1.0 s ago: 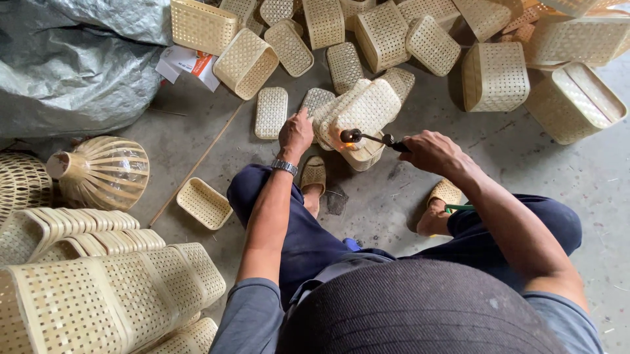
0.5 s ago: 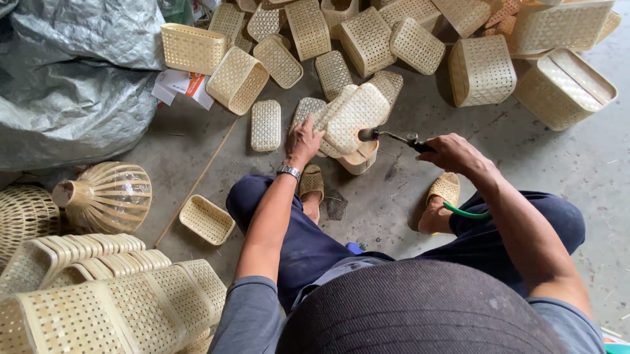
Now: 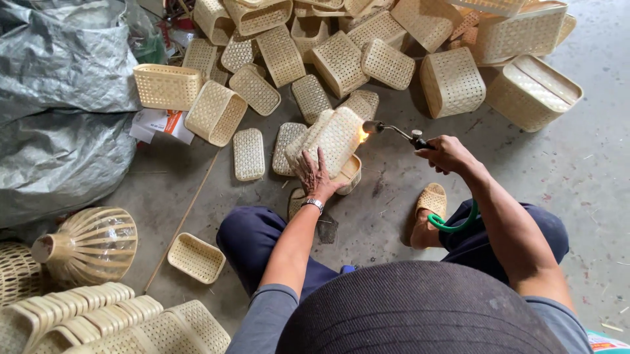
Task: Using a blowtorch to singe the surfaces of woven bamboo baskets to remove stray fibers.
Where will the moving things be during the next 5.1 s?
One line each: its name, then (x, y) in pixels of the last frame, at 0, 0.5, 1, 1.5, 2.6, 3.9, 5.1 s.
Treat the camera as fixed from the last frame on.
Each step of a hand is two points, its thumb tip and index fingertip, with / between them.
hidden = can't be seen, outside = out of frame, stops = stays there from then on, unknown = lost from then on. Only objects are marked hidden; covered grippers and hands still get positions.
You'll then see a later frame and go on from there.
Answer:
blowtorch with green hose: (405, 136) (420, 139) (426, 128) (444, 126) (427, 115) (369, 103) (338, 170)
shallow woven bamboo tray: (333, 143) (337, 140) (327, 140) (313, 141) (322, 136) (368, 179) (284, 130)
left hand: (347, 185)/(317, 145) (335, 181)/(315, 140) (292, 171)/(293, 129) (281, 173)/(269, 130) (293, 175)/(321, 162) (320, 147)/(331, 148) (252, 157)/(251, 146)
right hand: (417, 154)/(427, 161) (435, 158)/(444, 167) (452, 152)/(452, 153) (481, 150)/(485, 162) (458, 143)/(455, 139) (385, 147)/(394, 134) (367, 191)/(373, 186)

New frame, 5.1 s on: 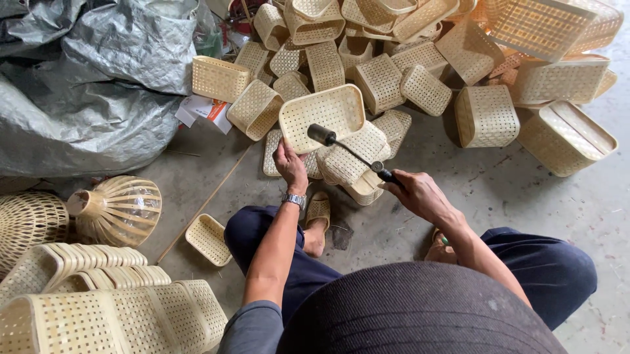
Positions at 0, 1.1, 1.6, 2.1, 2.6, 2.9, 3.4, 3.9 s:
blowtorch with green hose: (364, 161) (413, 145) (384, 136) (372, 157) (390, 136) (406, 105) (425, 108) (422, 122)
shallow woven bamboo tray: (322, 118) (310, 119) (332, 134) (325, 113) (317, 121) (358, 138) (402, 127) hidden
shallow woven bamboo tray: (353, 153) (353, 153) (353, 153) (353, 153) (353, 153) (353, 153) (361, 150) (375, 127)
left hand: (285, 142)/(285, 133) (262, 116)/(270, 115) (292, 124)/(293, 121) (281, 123)/(286, 120) (283, 127)/(282, 121) (331, 155)/(333, 136) (359, 175)/(352, 164) (337, 156)/(343, 146)
right hand: (388, 184)/(394, 182) (432, 170)/(431, 173) (404, 160)/(406, 164) (396, 174)/(404, 183) (403, 167)/(404, 162) (400, 145)/(407, 151) (404, 156)/(416, 152) (420, 161)/(424, 162)

